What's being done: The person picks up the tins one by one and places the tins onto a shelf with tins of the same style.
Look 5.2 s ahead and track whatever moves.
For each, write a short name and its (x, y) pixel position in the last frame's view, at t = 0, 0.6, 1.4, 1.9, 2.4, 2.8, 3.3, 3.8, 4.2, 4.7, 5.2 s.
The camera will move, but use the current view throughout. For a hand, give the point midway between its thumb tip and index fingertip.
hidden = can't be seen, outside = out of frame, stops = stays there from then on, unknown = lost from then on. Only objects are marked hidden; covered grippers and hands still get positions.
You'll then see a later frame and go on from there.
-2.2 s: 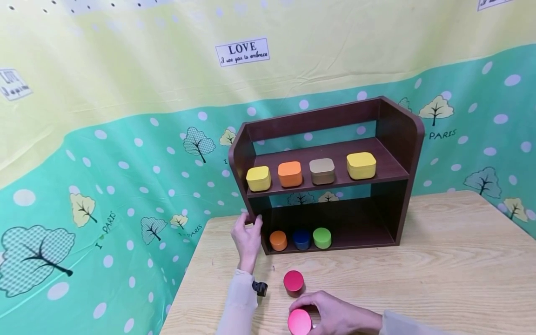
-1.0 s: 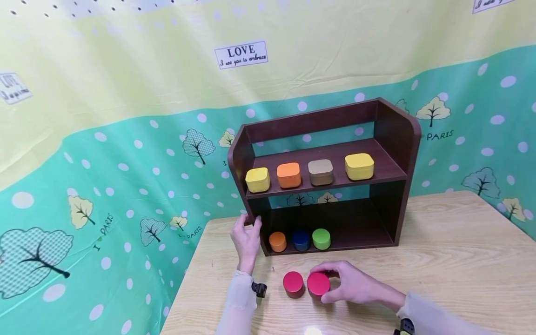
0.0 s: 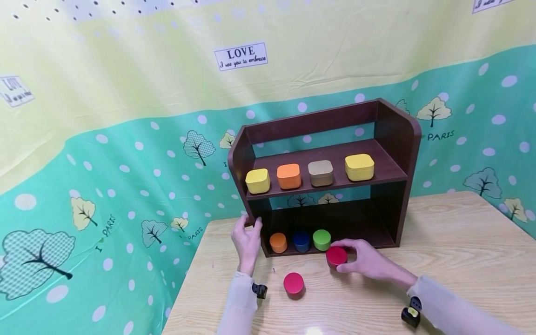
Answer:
round red tin: (337, 258) (342, 247) (345, 240) stops
right hand: (331, 260) (338, 250) (341, 242) (341, 241) (340, 240) (340, 235) (334, 236) (321, 251) (314, 264) (304, 275) (298, 279)

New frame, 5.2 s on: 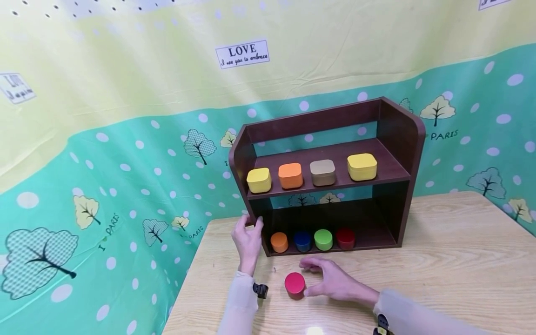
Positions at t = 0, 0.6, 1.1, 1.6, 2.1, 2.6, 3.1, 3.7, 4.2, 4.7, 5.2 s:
round red tin: (295, 285) (295, 286) (295, 285) (295, 286) (300, 288) (308, 282) (321, 277) (338, 271) (350, 261) (359, 252) (364, 246)
right hand: (299, 279) (291, 287) (290, 289) (290, 290) (294, 291) (302, 286) (315, 280) (332, 272) (344, 261) (353, 252) (359, 246)

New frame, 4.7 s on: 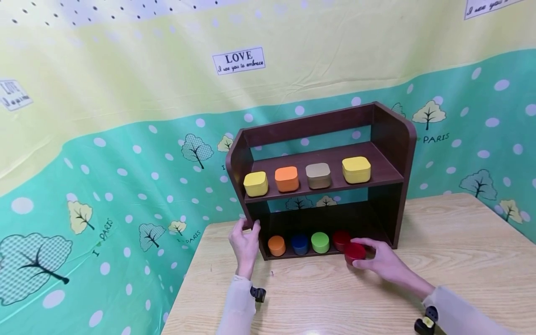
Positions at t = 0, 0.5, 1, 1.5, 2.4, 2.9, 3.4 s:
round red tin: (355, 254) (361, 248) (363, 243) (364, 241) stops
right hand: (350, 254) (356, 248) (358, 243) (360, 241) (361, 241) (362, 241) (367, 241)

